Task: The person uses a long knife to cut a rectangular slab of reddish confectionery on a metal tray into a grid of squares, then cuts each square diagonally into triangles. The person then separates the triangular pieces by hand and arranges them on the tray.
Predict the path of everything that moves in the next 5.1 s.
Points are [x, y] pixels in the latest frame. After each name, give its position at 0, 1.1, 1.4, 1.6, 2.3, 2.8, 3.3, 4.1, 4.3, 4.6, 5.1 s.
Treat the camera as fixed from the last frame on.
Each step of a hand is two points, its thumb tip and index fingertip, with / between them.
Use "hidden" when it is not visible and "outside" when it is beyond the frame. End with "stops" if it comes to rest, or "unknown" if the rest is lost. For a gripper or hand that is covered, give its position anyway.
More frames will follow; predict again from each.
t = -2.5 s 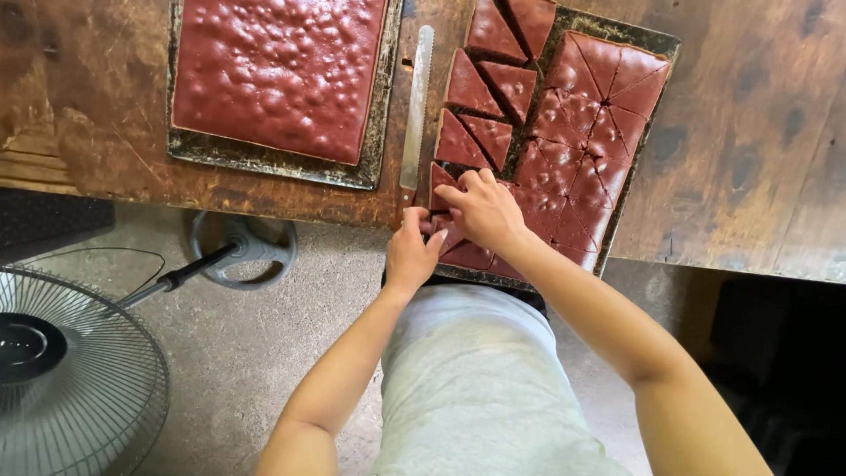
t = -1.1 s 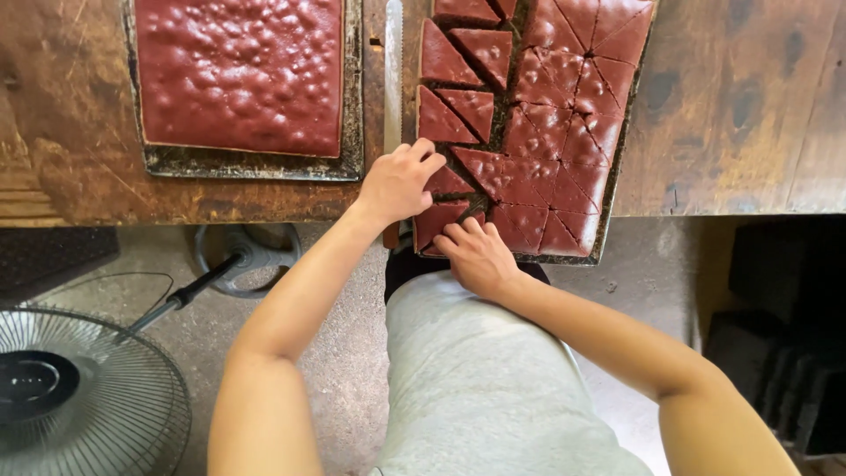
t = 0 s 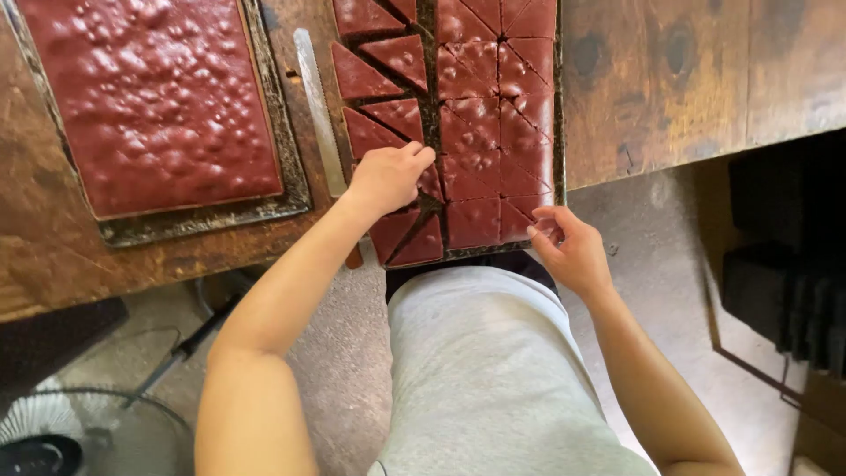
red triangular confectionery piece: hidden hidden hidden [523, 12] outside outside stops
red triangular confectionery piece: hidden hidden hidden [536, 50] [551, 28] [573, 7] stops
red triangular confectionery piece: hidden hidden hidden hidden [476, 51] [488, 58] outside outside stops
red triangular confectionery piece: hidden hidden hidden hidden [528, 109] [528, 109] [536, 94] [564, 49] stops
red triangular confectionery piece: hidden hidden hidden hidden hidden hidden [522, 153] [519, 164] [527, 158] [544, 168] [535, 148]
left hand: [409, 179]/[423, 160] [418, 182]/[432, 158] [422, 185]/[436, 148] [496, 66]/[493, 46] outside [482, 35]/[462, 33] outside [426, 67]/[456, 39] [439, 75]/[468, 35] [506, 133]/[527, 109] [523, 119]/[543, 92]
right hand: [532, 230]/[537, 213] [523, 225]/[526, 207] [554, 154]/[559, 138] [555, 68]/[562, 61] [550, 21]/[561, 23] [558, 74]/[564, 81] [529, 109]/[547, 90] [521, 161]/[540, 153] [531, 149]/[554, 145] [554, 164]/[576, 151] [544, 139]/[563, 130]

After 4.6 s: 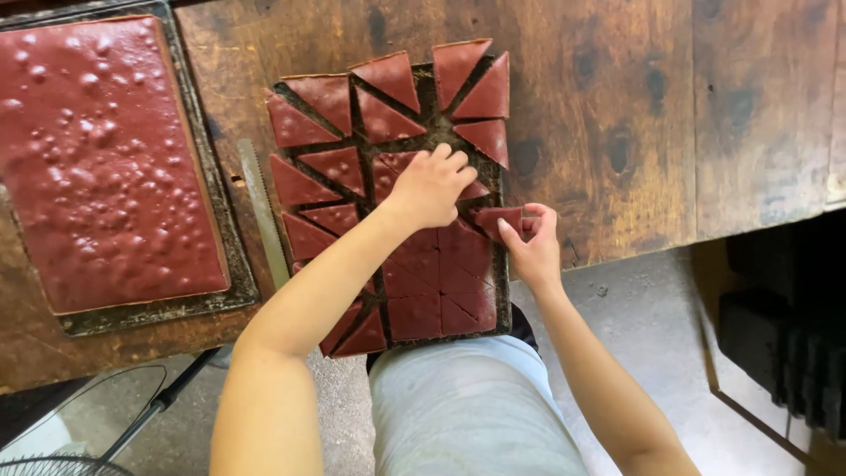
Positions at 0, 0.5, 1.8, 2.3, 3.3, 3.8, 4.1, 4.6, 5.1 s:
red triangular confectionery piece: [500, 222] [491, 204] [481, 172] stops
left hand: [449, 201]/[467, 178] [464, 188]/[482, 162] [479, 223]/[485, 211] [455, 263]/[461, 244] [466, 272]/[472, 258] [364, 261]/[353, 239] [323, 289]/[306, 270] [377, 162]/[348, 134] [370, 135]/[342, 111]
right hand: [504, 224]/[528, 208] [491, 202]/[511, 191] [512, 241]/[534, 233] [486, 282]/[503, 283] [479, 326]/[484, 313] [533, 286]/[541, 281] [486, 216]/[493, 209] [384, 148]/[396, 121] [400, 124]/[401, 97]

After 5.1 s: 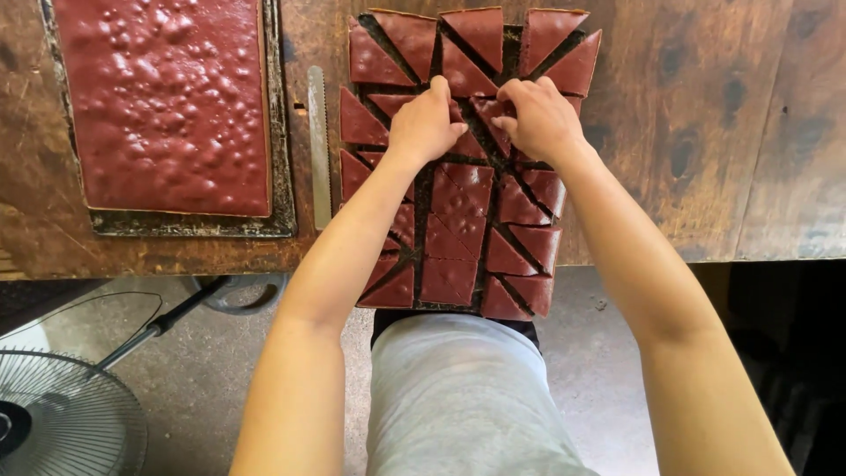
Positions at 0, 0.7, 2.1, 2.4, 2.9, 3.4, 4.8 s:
metal tray of cut red confectionery: [465, 165] [465, 165] [465, 165] [465, 165] [465, 165] [465, 165] [458, 143]
left hand: [462, 128]/[442, 99] [459, 198]/[432, 174] [429, 230]/[411, 207] [429, 277]/[423, 268] [434, 305]/[427, 301] [430, 307]/[422, 308] [367, 296]/[364, 281]
right hand: [495, 123]/[503, 98] [471, 190]/[481, 163] [462, 250]/[458, 222] [465, 269]/[471, 251] [459, 298]/[459, 291] [448, 300]/[447, 278] [507, 328]/[499, 310]

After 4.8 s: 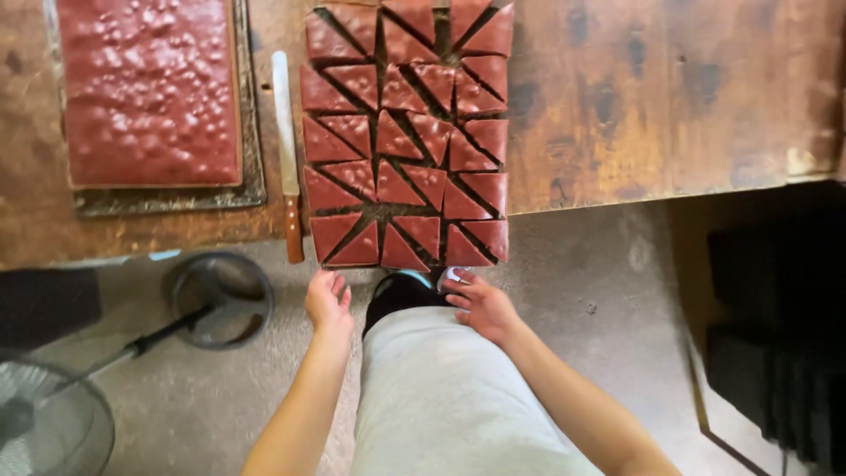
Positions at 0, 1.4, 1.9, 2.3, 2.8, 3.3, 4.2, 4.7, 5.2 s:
metal tray of cut red confectionery: [407, 139] [510, 96] outside outside outside outside outside hidden hidden
long serrated knife with wooden handle: [287, 156] [287, 156] [287, 156] [287, 156] [287, 156] [287, 156] [287, 156] [287, 156] [304, 136]
left hand: [330, 274]/[328, 265] [424, 234]/[429, 228] [531, 95]/[525, 98] [646, 21]/[622, 30] [596, 75]/[587, 79] [588, 78]/[580, 81] [470, 135]/[469, 130] [277, 190]/[285, 180] [195, 153]/[197, 145]
right hand: [465, 287]/[456, 274] [545, 241]/[539, 217] [651, 136]/[643, 132] [747, 19]/[741, 26] outside outside [521, 183]/[508, 179] [389, 183]/[380, 164] [304, 209]/[296, 170]

